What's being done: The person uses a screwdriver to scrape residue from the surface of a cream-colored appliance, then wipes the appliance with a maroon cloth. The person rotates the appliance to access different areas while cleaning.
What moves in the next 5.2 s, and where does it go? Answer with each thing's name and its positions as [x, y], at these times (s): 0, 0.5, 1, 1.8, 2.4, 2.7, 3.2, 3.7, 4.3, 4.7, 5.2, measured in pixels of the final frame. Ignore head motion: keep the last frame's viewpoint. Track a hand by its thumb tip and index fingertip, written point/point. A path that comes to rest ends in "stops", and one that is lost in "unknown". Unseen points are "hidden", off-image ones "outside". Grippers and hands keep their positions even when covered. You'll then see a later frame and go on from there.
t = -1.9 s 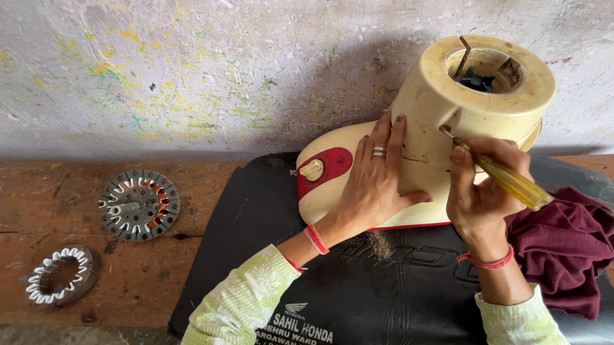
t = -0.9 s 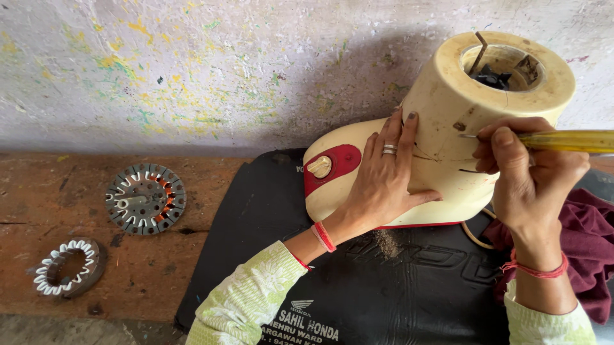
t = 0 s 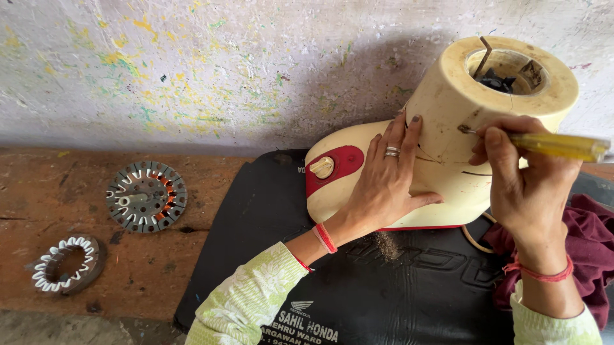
yellow-handled screwdriver: [537, 142] [542, 138] [534, 157] [492, 179] [547, 159] [523, 160] [531, 152] [525, 162] [472, 161] [462, 188] [463, 198]
left hand: [441, 203]/[413, 119] [442, 204]/[413, 120] [441, 203]/[412, 118] [441, 203]/[412, 117] [441, 204]/[413, 119] [441, 204]/[414, 119] [439, 204]/[411, 120] [441, 205]/[412, 120] [443, 201]/[414, 120] [439, 198]/[414, 118] [429, 180]/[437, 166]
right hand: [492, 125]/[485, 128] [501, 126]/[493, 125] [495, 139]/[493, 129] [474, 146]/[482, 144] [516, 137]/[508, 137] [490, 130]/[491, 136] [494, 131]/[488, 137] [490, 136]/[492, 141] [456, 136]/[471, 142] [445, 163]/[453, 156] [428, 189]/[442, 173]

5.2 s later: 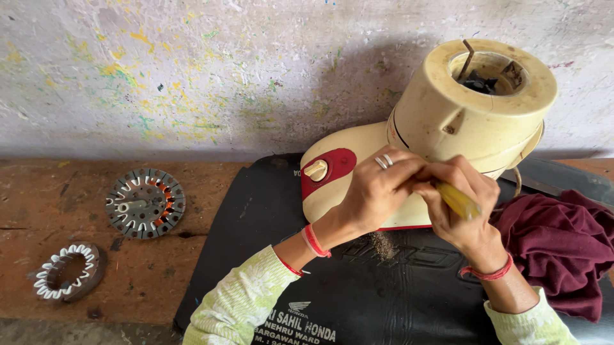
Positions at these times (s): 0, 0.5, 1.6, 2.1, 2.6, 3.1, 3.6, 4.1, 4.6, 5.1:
yellow-handled screwdriver: [449, 194] [388, 164] [400, 155] [398, 139] [397, 117] [414, 134] [399, 116] [405, 129] [398, 121] [420, 161]
left hand: [417, 177]/[423, 163] [423, 158]/[421, 148] [438, 141]/[439, 131] [433, 139]/[440, 128] [433, 132]/[437, 127] [439, 135]/[436, 128] [434, 131]/[441, 127] [439, 132]/[441, 133] [437, 134]/[443, 131] [445, 146]/[442, 135]
right hand: [415, 186]/[429, 170] [554, 165]/[596, 133] [549, 140]/[540, 117] [550, 140]/[542, 118] [544, 139]/[541, 118] stops

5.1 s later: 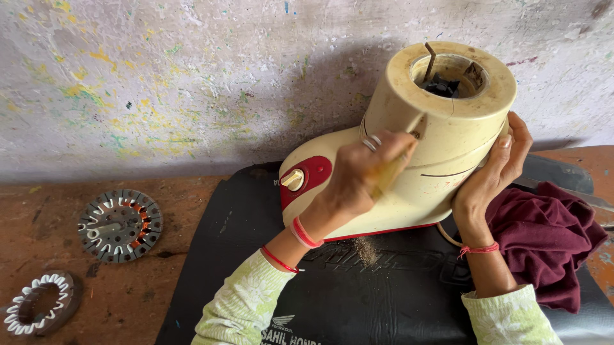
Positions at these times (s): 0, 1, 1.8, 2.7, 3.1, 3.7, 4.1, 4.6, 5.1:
yellow-handled screwdriver: [391, 167] [378, 155] [372, 157] [372, 148] [377, 157] [372, 141] [366, 133] [364, 127] [384, 150]
left hand: [414, 151]/[411, 141] [407, 146]/[403, 133] [405, 149]/[407, 134] [404, 143]/[406, 130] [405, 145]/[404, 133] [403, 143]/[409, 135] [400, 140]/[406, 134] [401, 138]/[405, 134] [420, 162]/[424, 157]
right hand: [509, 137]/[507, 116] [466, 171]/[509, 124] [463, 163]/[506, 120] unknown

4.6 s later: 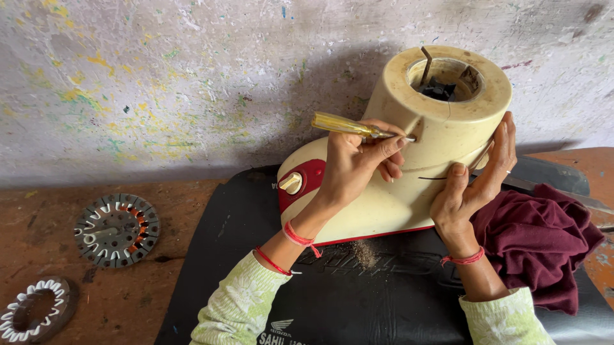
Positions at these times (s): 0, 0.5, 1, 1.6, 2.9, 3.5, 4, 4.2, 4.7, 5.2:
yellow-handled screwdriver: [362, 129] [382, 153] [355, 139] [398, 178] [382, 141] [371, 162] [379, 156] [365, 143] [363, 126] [365, 134]
left hand: [398, 141]/[403, 136] [417, 165]/[422, 159] [390, 144]/[395, 137] [404, 154]/[410, 139] [406, 128]/[415, 107] [405, 143]/[408, 129] [406, 153]/[410, 137] [397, 145]/[401, 134] [398, 139]/[403, 139] [395, 144]/[404, 137]

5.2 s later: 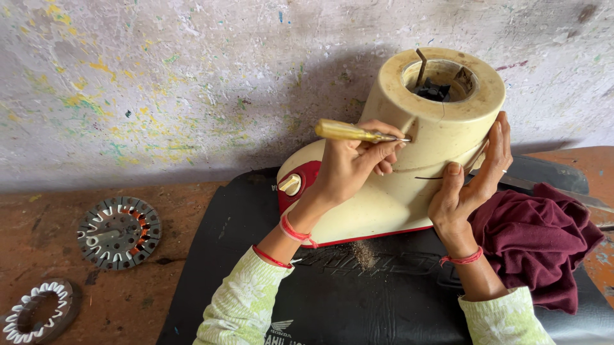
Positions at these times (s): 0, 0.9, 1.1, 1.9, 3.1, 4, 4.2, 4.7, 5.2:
yellow-handled screwdriver: [362, 134] [374, 155] [377, 163] [369, 151] [387, 172] [380, 168] [374, 153] [374, 162] [367, 138]
left hand: [392, 144]/[400, 137] [399, 150]/[400, 137] [390, 155]/[401, 144] [396, 147]/[401, 135] [396, 154]/[404, 137] [401, 143]/[407, 125] [393, 130]/[403, 110] [406, 147]/[403, 140] [398, 146]/[403, 138]

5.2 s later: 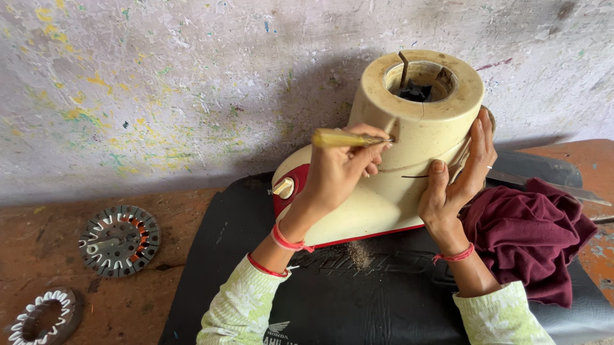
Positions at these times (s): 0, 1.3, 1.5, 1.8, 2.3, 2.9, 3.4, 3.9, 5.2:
yellow-handled screwdriver: [353, 140] [348, 132] [372, 166] [376, 174] [376, 176] [386, 182] [372, 168] [317, 125] [312, 132]
left hand: [383, 146]/[389, 138] [382, 139]/[386, 137] [383, 153]/[390, 142] [382, 154]/[388, 138] [382, 154]/[389, 138] [380, 154]/[386, 144] [382, 149]/[390, 137] [345, 135]/[348, 136] [340, 140]/[341, 140]

